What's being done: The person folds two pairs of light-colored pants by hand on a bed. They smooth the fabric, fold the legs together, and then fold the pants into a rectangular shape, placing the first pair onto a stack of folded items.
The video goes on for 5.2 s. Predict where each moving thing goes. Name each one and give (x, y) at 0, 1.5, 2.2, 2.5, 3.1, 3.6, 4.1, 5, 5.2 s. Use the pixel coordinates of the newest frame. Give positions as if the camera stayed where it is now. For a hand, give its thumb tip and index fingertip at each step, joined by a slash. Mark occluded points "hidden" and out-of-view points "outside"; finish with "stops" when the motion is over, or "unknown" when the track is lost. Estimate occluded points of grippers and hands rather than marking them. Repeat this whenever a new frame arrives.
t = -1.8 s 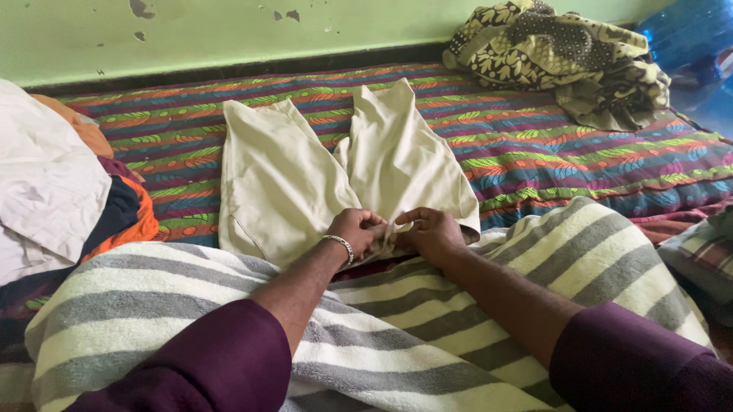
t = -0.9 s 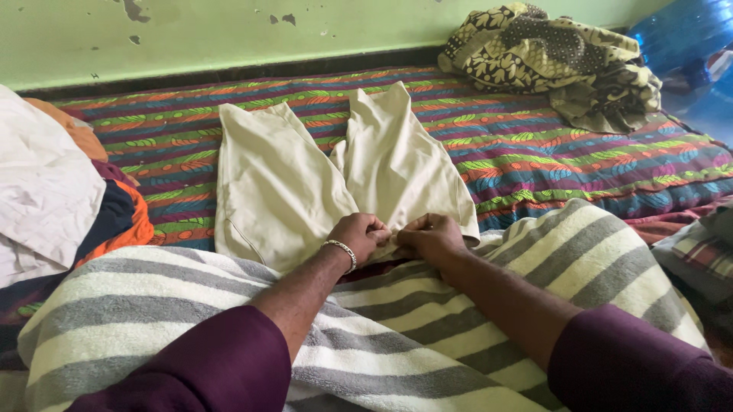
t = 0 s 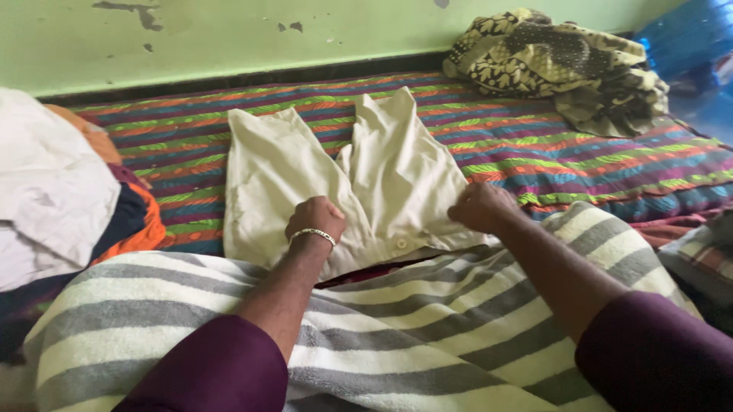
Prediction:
cream-colored shorts: (353, 195) (358, 188) (355, 195) (355, 193) (337, 185) (352, 176) (354, 184) (356, 174) (346, 179)
left hand: (339, 216)/(336, 216) (260, 256)/(233, 234) (389, 277)/(387, 248) (396, 274)/(391, 250) (364, 235)/(362, 213) (375, 192)/(369, 194) (369, 158)/(350, 147) (381, 129)/(366, 127) (365, 110)/(364, 108)
right hand: (450, 216)/(459, 215) (478, 233)/(485, 229) (417, 216)/(418, 178) (472, 239)/(478, 206) (365, 207)/(364, 192) (396, 166)/(395, 145) (413, 154)/(406, 146) (381, 104)/(386, 94) (376, 109)/(375, 98)

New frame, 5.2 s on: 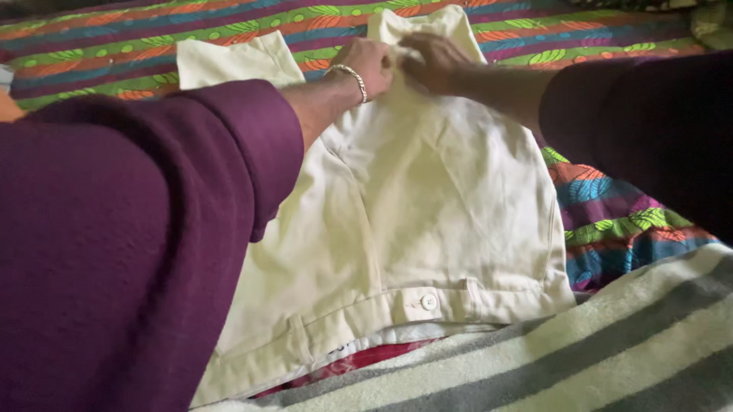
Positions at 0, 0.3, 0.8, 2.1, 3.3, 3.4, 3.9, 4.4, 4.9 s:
cream-colored shorts: (355, 177) (350, 174) (346, 175) (335, 246) (358, 202) (350, 199) (354, 202) (335, 227) (325, 275)
left hand: (387, 71)/(386, 65) (394, 98)/(381, 72) (368, 115)/(352, 87) (169, 277)/(127, 260) (226, 111)/(224, 109) (242, 88)/(225, 79) (245, 80)/(217, 64) (272, 261)/(236, 231) (254, 375)/(247, 337)
right hand: (405, 66)/(405, 45) (399, 47)/(412, 25) (441, 61)/(463, 42) (329, 337)/(367, 271) (273, 212)/(286, 164) (268, 211)/(283, 160) (271, 212)/(286, 163) (271, 323)/(291, 253) outside/(307, 352)

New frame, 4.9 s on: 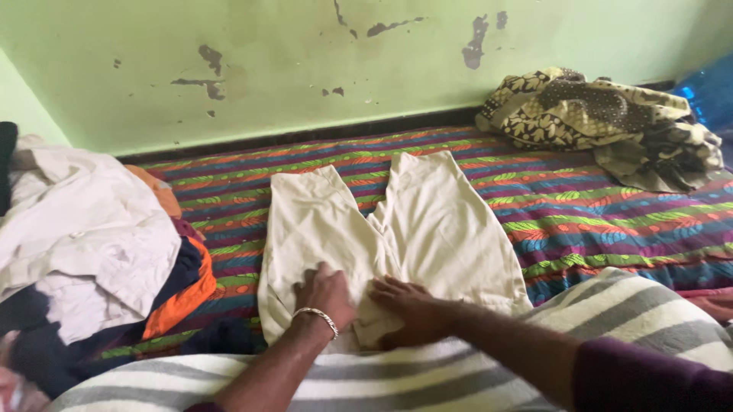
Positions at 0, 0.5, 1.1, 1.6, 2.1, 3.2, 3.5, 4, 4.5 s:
cream-colored shorts: (384, 246) (391, 249) (383, 235) (376, 213) (371, 178) (415, 144) (441, 135) (348, 141) (354, 119)
left hand: (346, 303)/(340, 287) (367, 356)/(372, 310) (316, 262)/(316, 252) (266, 219)/(283, 191) (243, 120)/(251, 113) outside outside outside outside
right hand: (384, 345)/(373, 291) (428, 357)/(400, 287) (465, 251)/(464, 240) (500, 170)/(503, 162) (488, 93)/(481, 99) outside outside outside outside

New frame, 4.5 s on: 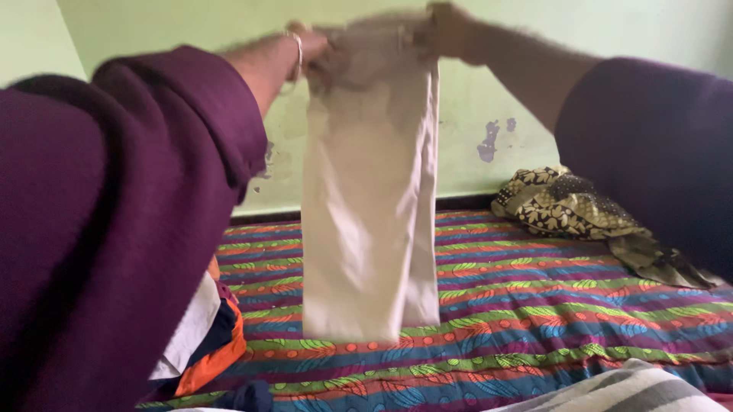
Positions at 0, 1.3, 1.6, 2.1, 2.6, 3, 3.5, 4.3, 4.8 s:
cream-colored shorts: (369, 189) (396, 342) (388, 341) (384, 337) (386, 340) (386, 340) (383, 338) (369, 335) (380, 334)
left hand: (351, 68)/(345, 77) (366, 354)/(338, 341) (320, 346)/(295, 316) (331, 302)/(315, 291) (340, 295)/(323, 288) (328, 271)/(321, 260) (326, 269)/(315, 257) (311, 322)/(298, 310) (349, 369)/(350, 350)
right hand: (408, 56)/(412, 42) (457, 347)/(467, 350) (429, 362)/(443, 326) (422, 310)/(435, 315) (404, 273)/(407, 277) (394, 255)/(396, 254) (391, 248)/(385, 240) (394, 361)/(399, 322) outside/(351, 362)

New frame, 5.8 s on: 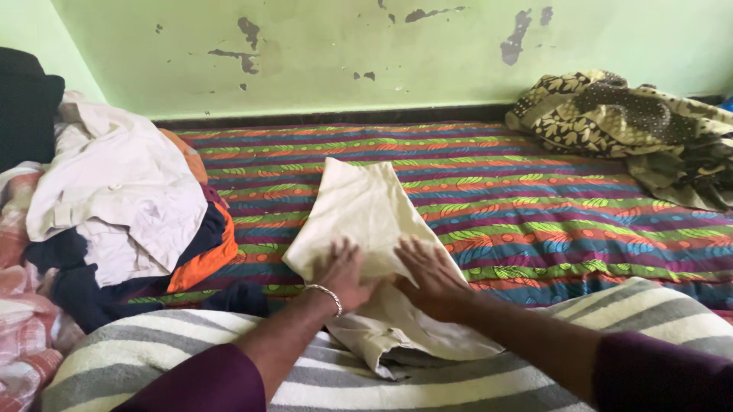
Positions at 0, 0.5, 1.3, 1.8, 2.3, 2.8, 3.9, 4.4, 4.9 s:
cream-colored shorts: (376, 257) (376, 264) (386, 264) (382, 256) (381, 262) (378, 259) (381, 273) (377, 264) (374, 242)
left hand: (379, 278)/(346, 240) (362, 249)/(355, 248) (366, 190)/(358, 178) (352, 164)/(343, 154) (332, 195)/(326, 181) (363, 254)/(353, 236) (419, 388)/(421, 350) (445, 397)/(439, 347) (370, 293)/(371, 267)
right hand: (394, 280)/(398, 247) (403, 239)/(407, 220) (364, 194)/(365, 179) (358, 163)/(365, 149) (392, 189)/(398, 168) (405, 245)/(398, 234) (471, 315)/(467, 296) (483, 347)/(457, 296) (461, 293)/(444, 257)

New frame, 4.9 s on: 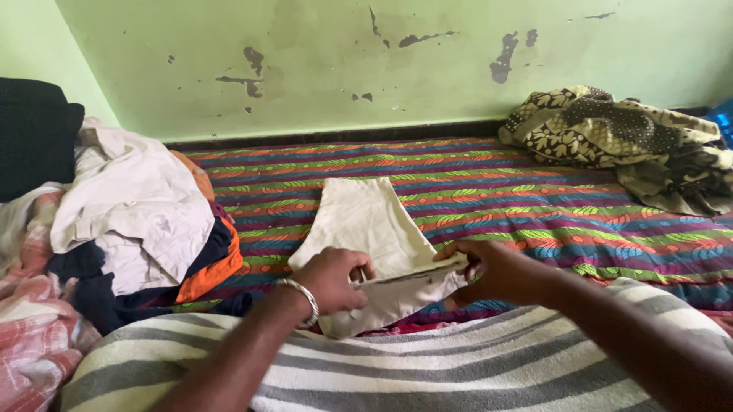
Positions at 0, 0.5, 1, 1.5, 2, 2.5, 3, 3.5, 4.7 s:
cream-colored shorts: (369, 254) (382, 301) (373, 322) (368, 317) (371, 302) (374, 264) (372, 299) (379, 328) (379, 331)
left hand: (365, 302)/(367, 278) (359, 323)/(369, 327) (349, 256)/(347, 259) (331, 226)/(320, 229) (341, 198)/(331, 202) (346, 164)/(341, 165) (314, 239)/(325, 229) (313, 312)/(328, 310) (361, 362)/(370, 337)
right hand: (450, 300)/(435, 267) (472, 335)/(457, 281) (440, 308)/(446, 334) (402, 228)/(408, 227) (395, 201)/(397, 201) (405, 171)/(400, 173) (422, 244)/(420, 233) (432, 309)/(417, 307) (410, 341)/(401, 314)

